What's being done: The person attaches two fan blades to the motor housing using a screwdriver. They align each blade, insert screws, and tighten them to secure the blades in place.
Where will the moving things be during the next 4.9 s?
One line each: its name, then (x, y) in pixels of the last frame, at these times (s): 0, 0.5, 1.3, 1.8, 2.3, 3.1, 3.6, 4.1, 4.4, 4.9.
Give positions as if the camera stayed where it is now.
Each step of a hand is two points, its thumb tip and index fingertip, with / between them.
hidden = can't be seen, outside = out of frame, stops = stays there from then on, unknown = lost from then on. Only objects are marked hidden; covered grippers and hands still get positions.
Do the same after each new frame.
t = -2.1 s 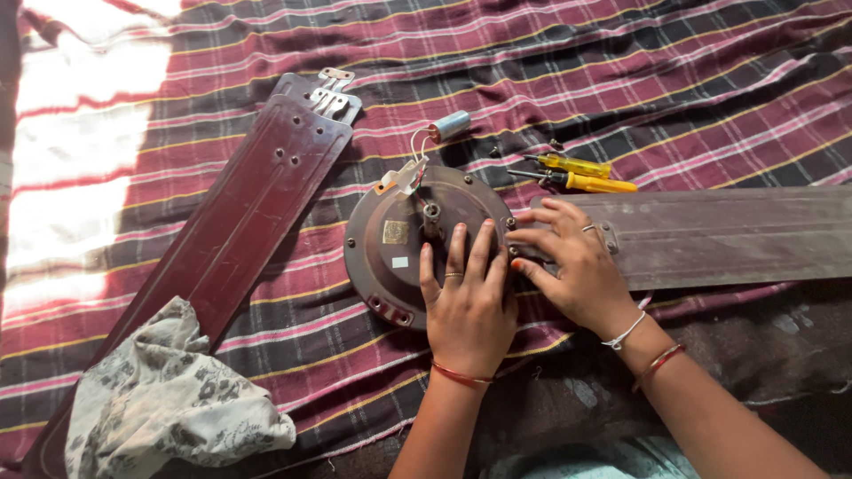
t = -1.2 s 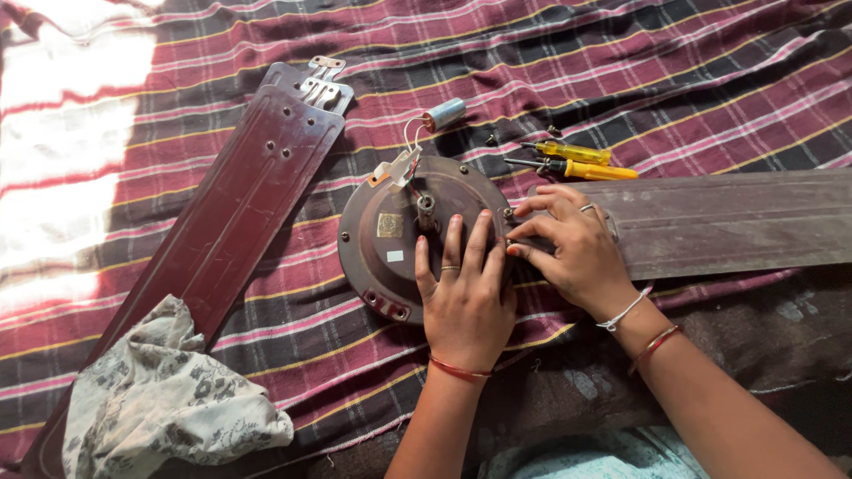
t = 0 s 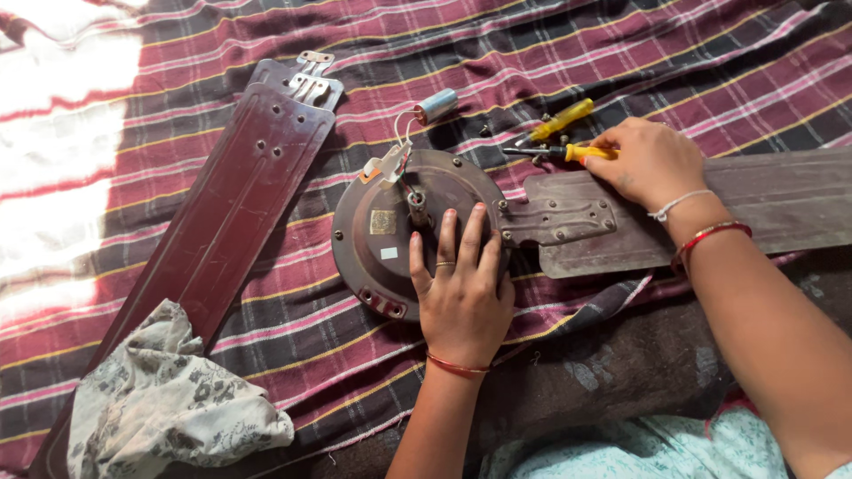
orange-yellow handled screwdriver: (576, 153) (577, 155) (603, 129) (571, 129) (546, 126) (541, 133) (536, 138) (528, 136) (528, 133) (542, 124)
right hand: (586, 162)/(600, 147) (587, 160)/(593, 147) (618, 126)/(651, 88) (583, 122)/(595, 71) (558, 133)/(558, 46) (530, 139)/(553, 79) (539, 143)/(530, 75) (532, 134)/(545, 83) (510, 111)/(555, 96) (529, 91)/(533, 58)

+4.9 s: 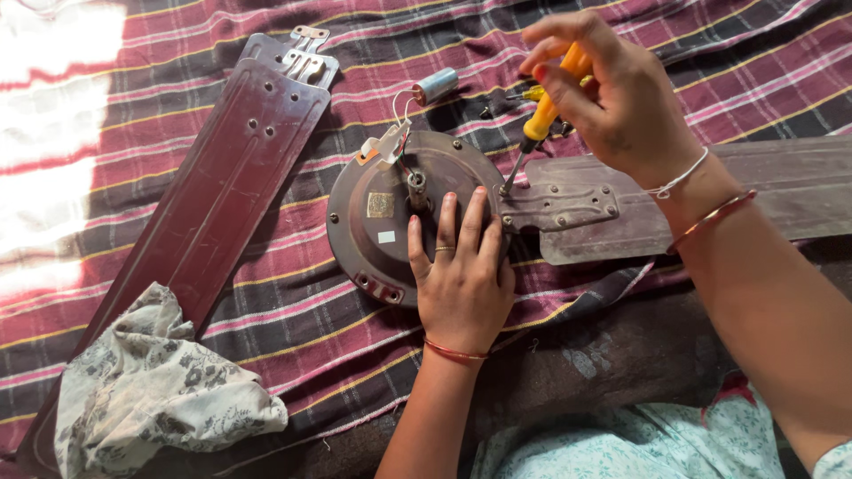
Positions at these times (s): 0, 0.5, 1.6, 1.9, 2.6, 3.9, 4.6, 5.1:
orange-yellow handled screwdriver: (547, 110) (550, 110) (539, 118) (539, 125) (551, 129) (559, 120) (557, 124) (552, 131)
right hand: (534, 75)/(539, 40) (545, 93)/(537, 21) (552, 95)/(544, 50) (540, 102)/(561, 65) (522, 93)/(561, 58) (595, 105)/(576, 40) (555, 101)/(600, 67) (549, 108)/(562, 64)

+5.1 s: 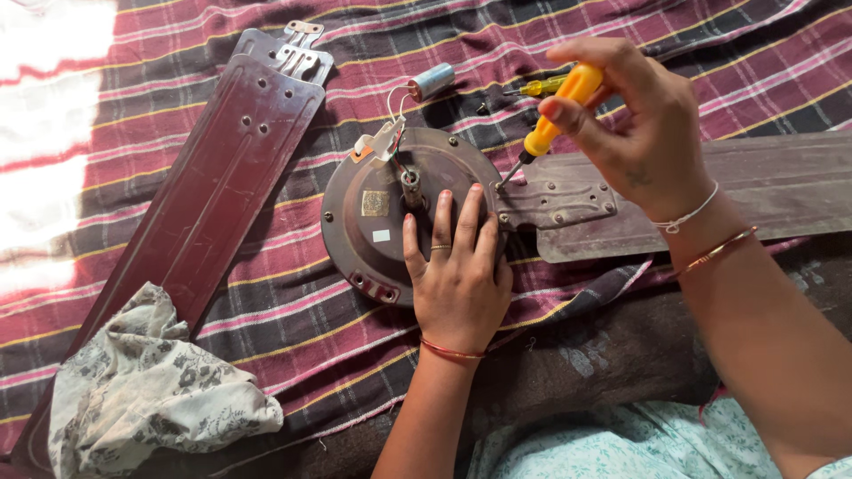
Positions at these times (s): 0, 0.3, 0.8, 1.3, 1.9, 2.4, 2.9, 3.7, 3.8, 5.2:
orange-yellow handled screwdriver: (549, 126) (541, 130) (528, 133) (530, 127) (539, 124) (538, 123) (536, 129) (526, 123) (530, 122) (526, 130)
right hand: (546, 103)/(559, 58) (575, 98)/(544, 66) (514, 115)/(551, 84) (550, 94)/(535, 36) (521, 109)/(575, 70) (555, 95)/(537, 37) (511, 123)/(549, 75) (511, 97)/(543, 61) (515, 95)/(557, 64) (529, 117)/(526, 59)

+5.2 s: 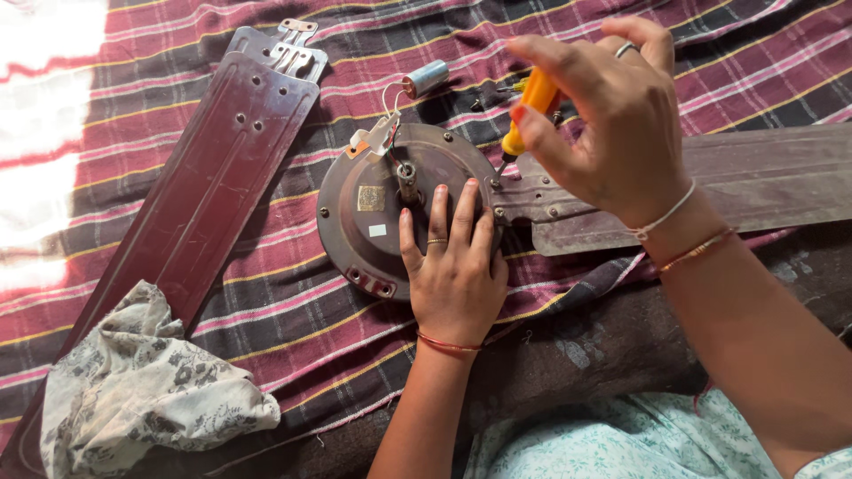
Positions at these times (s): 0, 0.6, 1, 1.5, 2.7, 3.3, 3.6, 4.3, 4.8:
orange-yellow handled screwdriver: (523, 122) (521, 115) (531, 110) (521, 116) (521, 120) (532, 125) (521, 138) (590, 119) (570, 156)
right hand: (525, 109)/(522, 50) (505, 96)/(542, 62) (522, 82)/(541, 42) (519, 105)/(534, 67) (495, 97)/(493, 72) (525, 114)/(503, 84) (496, 149)/(498, 113) (598, 108)/(598, 96) (569, 138)/(569, 124)

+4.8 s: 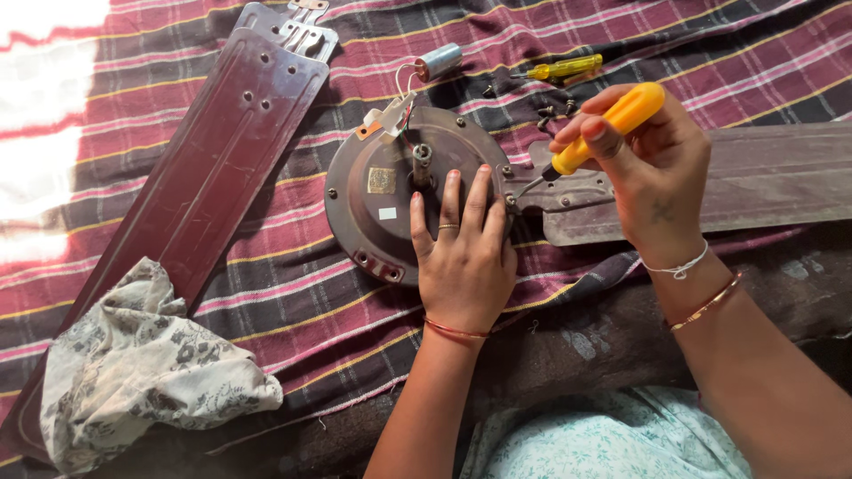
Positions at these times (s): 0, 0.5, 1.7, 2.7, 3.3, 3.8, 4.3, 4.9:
orange-yellow handled screwdriver: (587, 145) (574, 146) (551, 158) (565, 142) (552, 153) (560, 155) (543, 159) (565, 154)
right hand: (588, 125)/(587, 112) (570, 131)/(575, 105) (544, 160)/(569, 94) (562, 124)/(593, 79) (563, 127)/(576, 90) (552, 132)/(586, 95) (563, 145)/(553, 110) (546, 133)/(575, 87)

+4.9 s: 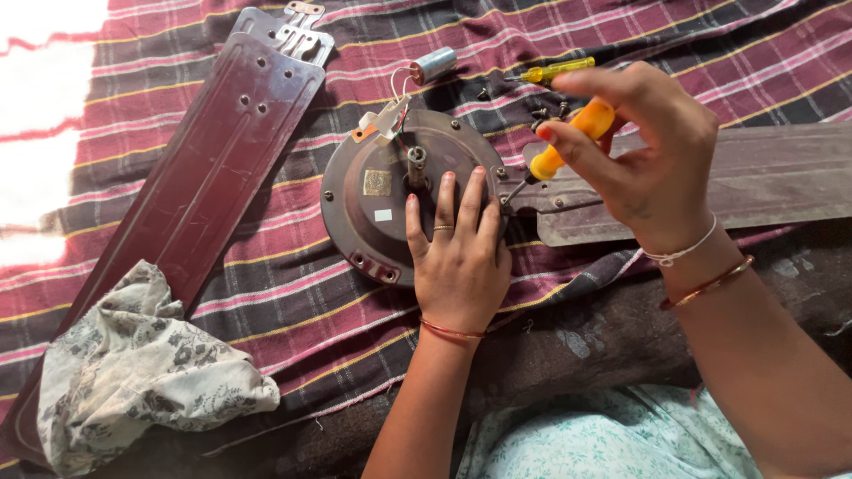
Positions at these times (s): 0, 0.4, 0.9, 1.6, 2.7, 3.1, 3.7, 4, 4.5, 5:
orange-yellow handled screwdriver: (558, 152) (558, 141) (554, 154) (540, 155) (553, 161) (482, 201) (403, 327) (392, 331) (501, 162) (565, 145)
right hand: (539, 131)/(566, 86) (605, 109)/(575, 68) (550, 138)/(575, 100) (566, 126)/(557, 96) (543, 152)/(575, 104) (560, 162)/(557, 133) (413, 321)/(395, 298) (400, 296)/(403, 276) (504, 195)/(502, 155) (545, 160)/(583, 109)

